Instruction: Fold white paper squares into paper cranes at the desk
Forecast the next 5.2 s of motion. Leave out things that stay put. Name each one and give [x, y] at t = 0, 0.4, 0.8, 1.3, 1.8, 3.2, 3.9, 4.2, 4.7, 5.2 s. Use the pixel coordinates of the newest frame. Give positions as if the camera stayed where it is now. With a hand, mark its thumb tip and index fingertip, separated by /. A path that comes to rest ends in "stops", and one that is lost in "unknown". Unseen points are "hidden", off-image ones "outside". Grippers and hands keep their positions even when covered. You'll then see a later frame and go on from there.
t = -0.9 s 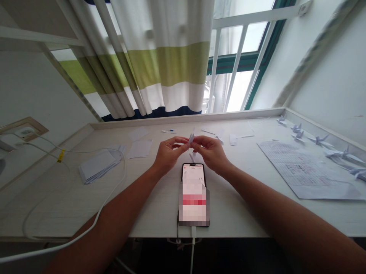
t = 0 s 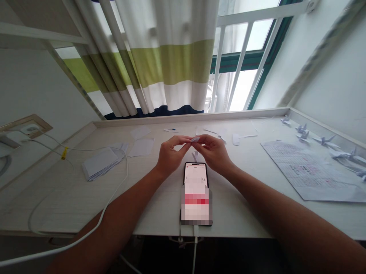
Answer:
left hand: [193, 142]/[194, 141] [194, 143]/[194, 138] [193, 143]/[193, 141] [194, 143]/[193, 141] [193, 144]/[196, 137] [194, 145]/[193, 142] [195, 143]/[189, 133] [195, 141]/[193, 141] [195, 142]/[191, 142] [196, 145]/[194, 142]

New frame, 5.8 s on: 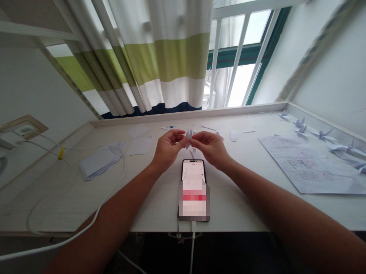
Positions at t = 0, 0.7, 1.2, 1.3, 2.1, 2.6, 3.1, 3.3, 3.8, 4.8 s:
partly folded white paper crane: [189, 137] [189, 140] [190, 138] [191, 137] [190, 141] [192, 140] [190, 141] [191, 142] [191, 141] [190, 144]
left hand: [191, 138]/[185, 133] [193, 140]/[189, 141] [193, 140]/[188, 142] [193, 141]/[187, 142] [189, 143]/[189, 143] [189, 143]/[188, 144] [190, 143]/[191, 143] [192, 144]/[191, 143] [195, 144]/[192, 143] [196, 145]/[192, 144]
right hand: [188, 141]/[190, 140] [189, 140]/[191, 141] [189, 140]/[191, 139] [192, 137]/[193, 134] [192, 142]/[190, 142] [196, 138]/[196, 139] [193, 141]/[191, 142] [193, 141]/[192, 142] [190, 143]/[190, 142] [190, 143]/[189, 143]

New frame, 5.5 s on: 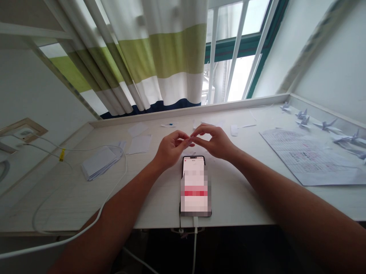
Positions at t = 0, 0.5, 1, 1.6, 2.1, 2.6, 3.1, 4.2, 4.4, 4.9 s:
left hand: [196, 140]/[190, 140] [195, 141]/[192, 142] [197, 141]/[192, 141] [194, 140]/[190, 140] [192, 135]/[190, 135] [194, 139]/[192, 136] [193, 136]/[189, 135] stops

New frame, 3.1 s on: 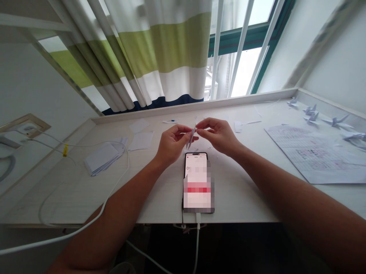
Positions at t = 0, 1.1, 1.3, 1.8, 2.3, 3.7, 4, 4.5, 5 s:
partly folded white paper crane: [191, 137] [192, 130] [192, 130] [193, 132] stops
right hand: [193, 130]/[195, 130] [189, 134]/[194, 135] [190, 134]/[194, 134] [191, 137]/[193, 133] [191, 133]/[192, 133] [189, 135]/[192, 137] [191, 135]/[195, 137] stops

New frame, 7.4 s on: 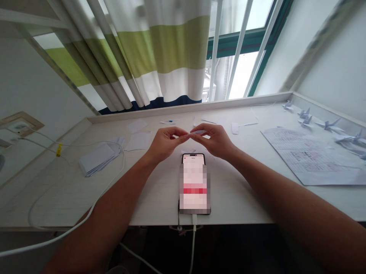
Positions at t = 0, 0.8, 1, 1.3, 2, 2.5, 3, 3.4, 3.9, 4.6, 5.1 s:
partly folded white paper crane: [197, 133] [194, 133] [195, 132] [194, 134] [186, 129] [183, 132] [186, 134] [186, 131] [187, 134] [190, 134] [194, 132]
left hand: [192, 136]/[189, 135] [193, 139]/[191, 140] [195, 139]/[193, 141] [197, 142]/[192, 142] [189, 130]/[182, 123] [186, 129]/[176, 123] [186, 128]/[180, 124] [186, 128]/[181, 123] [186, 129]/[183, 125] [189, 133]/[186, 127] [195, 135]/[191, 132]
right hand: [187, 136]/[189, 135] [190, 136]/[193, 135] [189, 137]/[192, 136] [188, 138]/[192, 141] [188, 135]/[193, 132] [187, 138]/[183, 136] [189, 137]/[185, 133] [188, 139]/[185, 133] [189, 139]/[186, 134] [189, 135]/[191, 138] [191, 128]/[195, 132]

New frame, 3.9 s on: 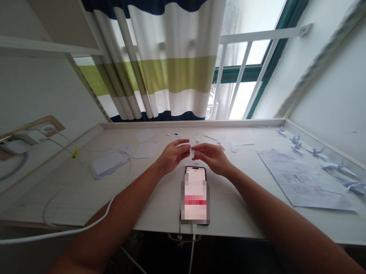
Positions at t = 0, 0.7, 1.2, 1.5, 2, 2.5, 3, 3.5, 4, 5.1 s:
left hand: [191, 145]/[189, 141] [194, 150]/[191, 143] [199, 152]/[195, 148] [196, 148]/[194, 148] [195, 148]/[192, 146] [195, 148]/[193, 147] [195, 149]/[195, 146] [197, 149]/[192, 145] [196, 147]/[195, 144] [197, 149]/[195, 148]
right hand: [194, 155]/[191, 150] [194, 151]/[196, 154] [197, 146]/[199, 149] [193, 150]/[196, 146] [194, 150]/[199, 145] [195, 148]/[199, 144] [194, 148]/[195, 148] [195, 147]/[200, 144] [194, 148]/[197, 145] [194, 149]/[195, 149]

